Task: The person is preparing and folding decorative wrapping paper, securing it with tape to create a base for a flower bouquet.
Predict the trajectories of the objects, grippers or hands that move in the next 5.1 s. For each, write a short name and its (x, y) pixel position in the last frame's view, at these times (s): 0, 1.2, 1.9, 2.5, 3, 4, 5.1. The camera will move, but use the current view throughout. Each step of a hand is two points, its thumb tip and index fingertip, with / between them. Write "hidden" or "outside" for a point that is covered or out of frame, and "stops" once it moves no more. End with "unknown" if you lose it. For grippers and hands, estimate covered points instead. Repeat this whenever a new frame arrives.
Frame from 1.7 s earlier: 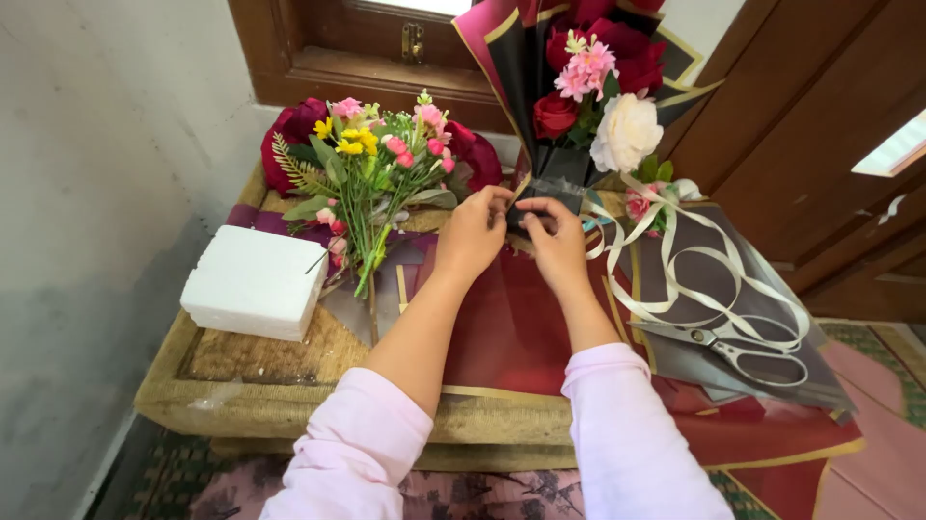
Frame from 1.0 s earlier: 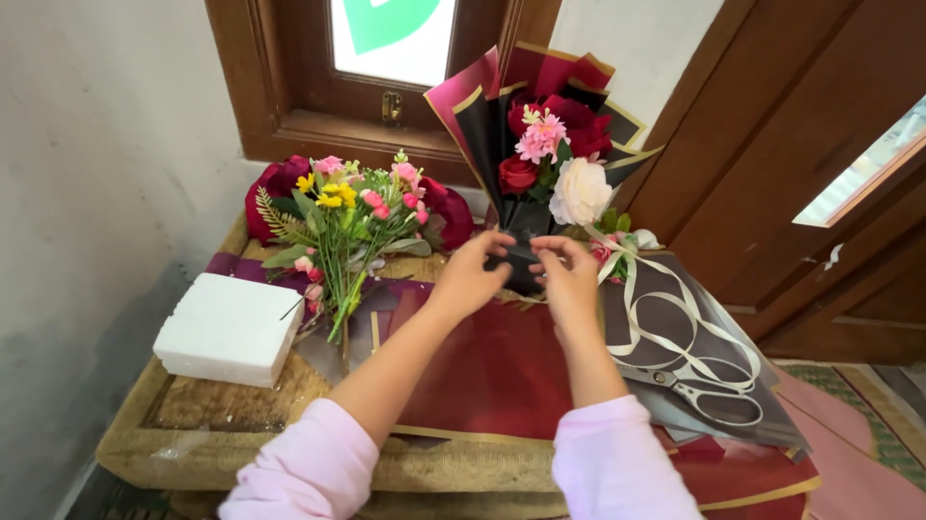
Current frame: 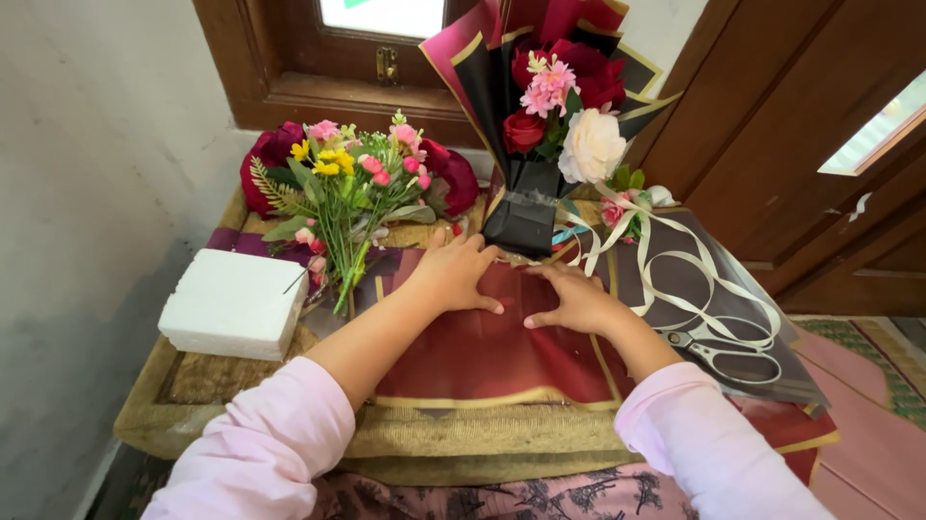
red wrapping paper sheet with gold border: (492, 339) (517, 314) (513, 322) (512, 335) (515, 340) (504, 312) (501, 326)
left hand: (500, 313)/(495, 255) (447, 266)/(452, 231) (448, 227)/(450, 232) (463, 262)/(459, 267) (467, 274)/(463, 276) (487, 345)/(482, 286) (506, 327)/(497, 275)
right hand: (526, 325)/(528, 271) (607, 302)/(610, 281) (614, 370)/(598, 355) (618, 381)/(606, 382) (633, 389)/(620, 399) (583, 368)/(565, 373) (584, 384)/(578, 384)

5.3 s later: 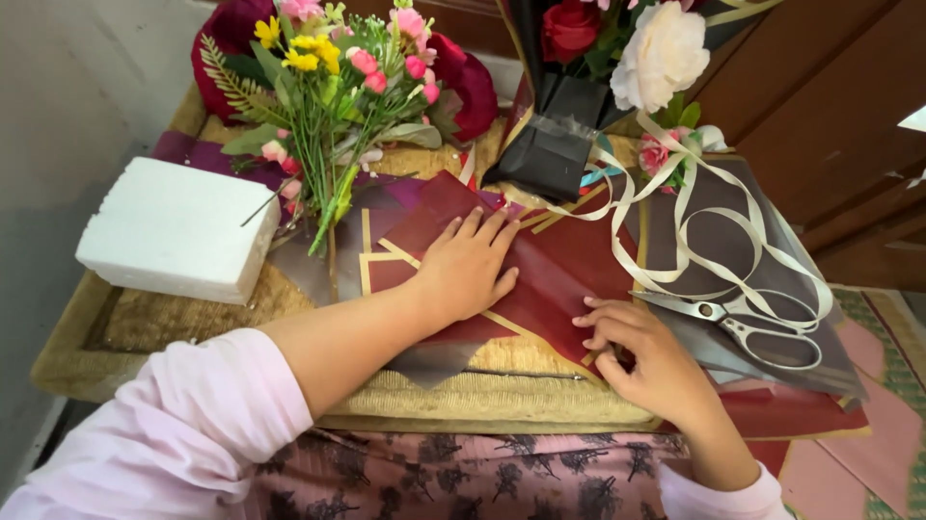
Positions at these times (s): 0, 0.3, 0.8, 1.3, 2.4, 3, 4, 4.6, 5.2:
red wrapping paper sheet with gold border: (514, 279) (510, 284) (509, 284) (509, 289) (515, 294) (530, 300) (542, 273) stops
flower bouquet in black and red wrap: (596, 40) (596, 40) (596, 40) (596, 40) (596, 40) (596, 40) (603, 8) (599, 22) (611, 13)
left hand: (513, 272)/(510, 221) (518, 275)/(506, 227) (526, 289)/(503, 244) (527, 294)/(498, 250) (530, 294)/(498, 224) (520, 297)/(481, 210) (510, 185)/(497, 181) (515, 180)/(518, 194) (528, 167)/(532, 172)
right hand: (604, 351)/(596, 352) (604, 354)/(599, 356) (606, 354)/(600, 359) (604, 338)/(584, 333) (544, 284)/(525, 250) (626, 340)/(598, 318) (541, 157)/(590, 129) (549, 161)/(589, 135) (559, 156)/(594, 129)

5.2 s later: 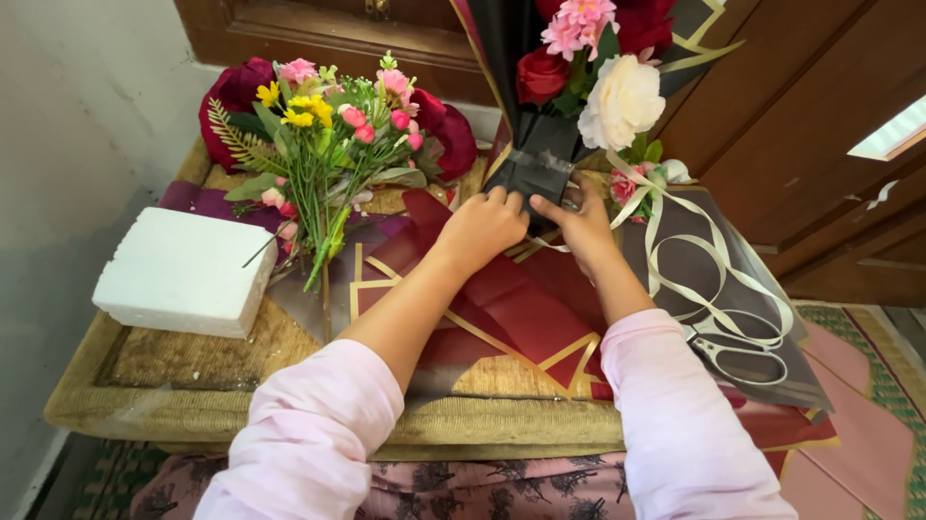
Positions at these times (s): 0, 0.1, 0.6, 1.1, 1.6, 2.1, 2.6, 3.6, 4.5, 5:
flower bouquet in black and red wrap: (574, 75) (574, 72) (583, 69) (601, 83) (595, 83) (573, 90) (577, 97) (570, 96) stops
roll of clear tape: hidden hidden hidden hidden (523, 241) (522, 234) (517, 229) (497, 249) (473, 252) (465, 253)
left hand: (507, 210)/(511, 215) (518, 199)/(519, 206) (525, 194)/(530, 195) (512, 221)/(517, 218) (511, 252)/(519, 232) (521, 224)/(524, 203) (521, 225)/(522, 215) (477, 311)/(490, 291) (491, 260)/(462, 255) (475, 240)/(476, 222)
right hand: (535, 199)/(568, 174) (536, 199)/(568, 173) (548, 195)/(580, 169) (561, 197)/(592, 170) (551, 198)/(577, 173) (541, 203)/(568, 175) (547, 205)/(562, 195) (520, 307)/(508, 283) (495, 298)/(495, 214) (511, 250)/(496, 235)

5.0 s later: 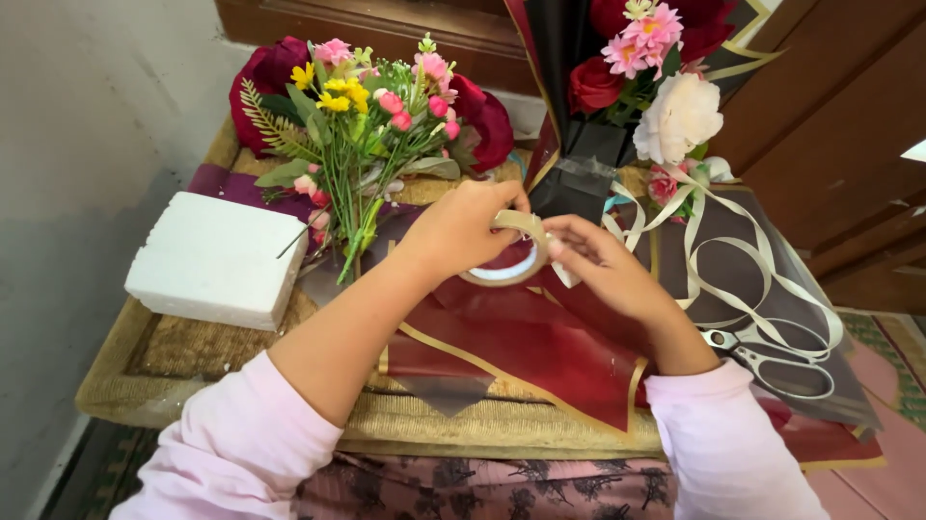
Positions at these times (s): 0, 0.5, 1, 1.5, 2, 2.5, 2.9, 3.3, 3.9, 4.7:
roll of clear tape: (505, 248) (521, 254) (509, 266) (529, 246) (518, 243) (512, 248) (530, 248) (516, 259) (481, 247) (476, 244)
left hand: (518, 236)/(519, 217) (525, 242)/(537, 201) (537, 282)/(552, 239) (549, 257)/(538, 231) (542, 254)/(529, 222) (541, 276)/(534, 231) (558, 264)/(561, 231) (542, 268)/(545, 230) (553, 277)/(577, 231) (538, 284)/(570, 270)
right hand: (554, 248)/(537, 231) (567, 240)/(550, 225) (554, 249)/(551, 253) (571, 231)/(562, 236) (596, 218)/(587, 219) (583, 224)/(579, 227) (579, 236)/(577, 235) (587, 239)/(587, 243) (605, 239)/(601, 238) (672, 267)/(644, 244)

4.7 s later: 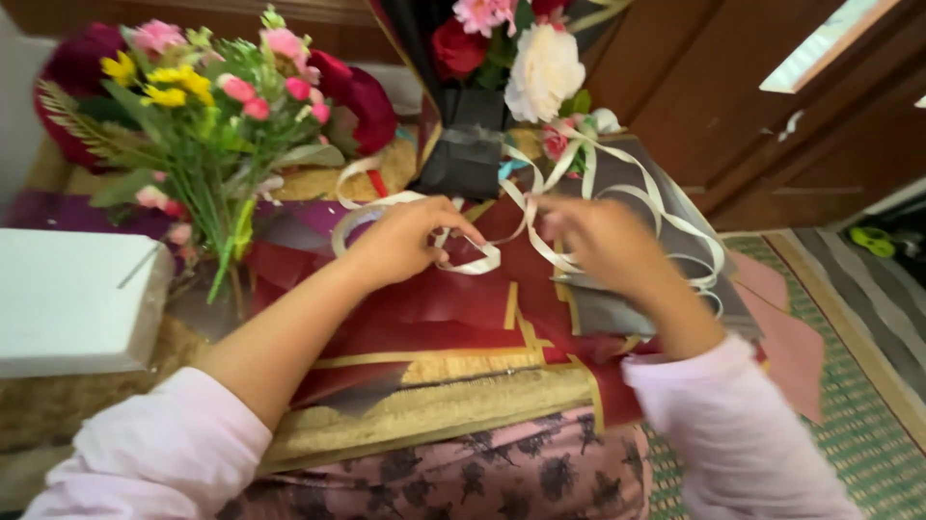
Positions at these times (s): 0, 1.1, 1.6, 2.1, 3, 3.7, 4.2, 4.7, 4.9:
roll of clear tape: (370, 235) hidden (375, 242) (359, 242) hidden hidden (388, 252) stops
silver scissors: (673, 300) (718, 294) (580, 278) (538, 284) (520, 276) (546, 273) (645, 283) (646, 291) (646, 291)
left hand: (444, 265)/(473, 245) (415, 255)/(472, 233) (415, 230)/(472, 213) (412, 233)/(469, 206) (409, 237)/(469, 211) (417, 246)/(478, 216) (424, 253)/(498, 205) (478, 254)/(498, 196) (481, 252)/(497, 206)
right hand: (564, 226)/(536, 207) (755, 312)/(741, 302) (591, 308)/(592, 296) (552, 307)/(544, 295) (534, 301)/(532, 296) (567, 303)/(567, 286) (664, 301)/(674, 288) (548, 260)/(544, 235) (518, 242)/(515, 206)

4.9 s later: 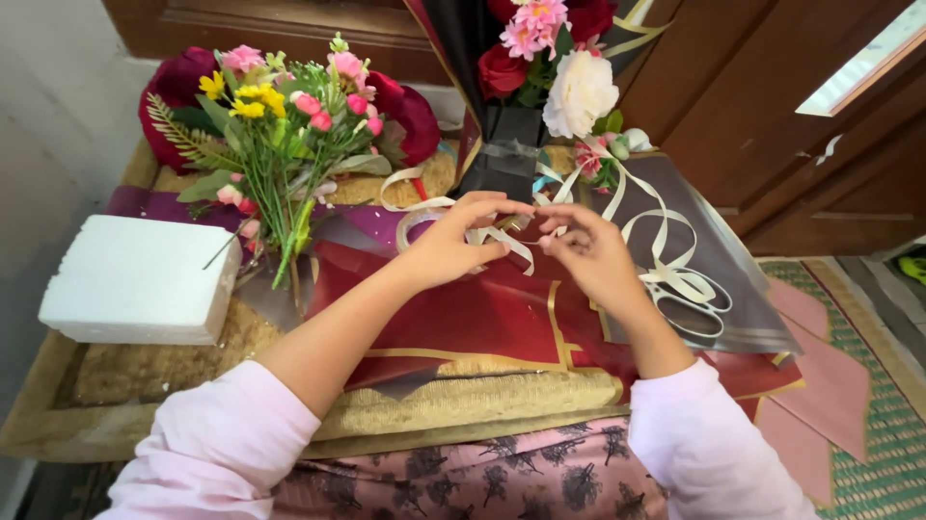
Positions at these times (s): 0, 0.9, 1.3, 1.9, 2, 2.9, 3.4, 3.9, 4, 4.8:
small piece of clear tape: (528, 221) (518, 236) (516, 241) (514, 245) (512, 245) (486, 275) (473, 291) (473, 312) (473, 307) (501, 318)
left hand: (507, 247)/(525, 206) (513, 225)/(526, 229) (512, 228)/(516, 216) (515, 230)/(506, 213) (512, 230)/(504, 217) (469, 271)/(480, 244) (463, 296)/(469, 268) (433, 356)/(456, 276) (434, 353)/(462, 278) (408, 352)/(463, 352)
right hand: (542, 241)/(541, 208) (526, 241)/(523, 235) (531, 245)/(527, 244) (522, 250)/(527, 248) (521, 254)/(528, 252) (504, 284)/(502, 282) (485, 289)/(484, 301) (487, 305)/(487, 315) (489, 307)/(490, 316) (512, 324)/(511, 327)

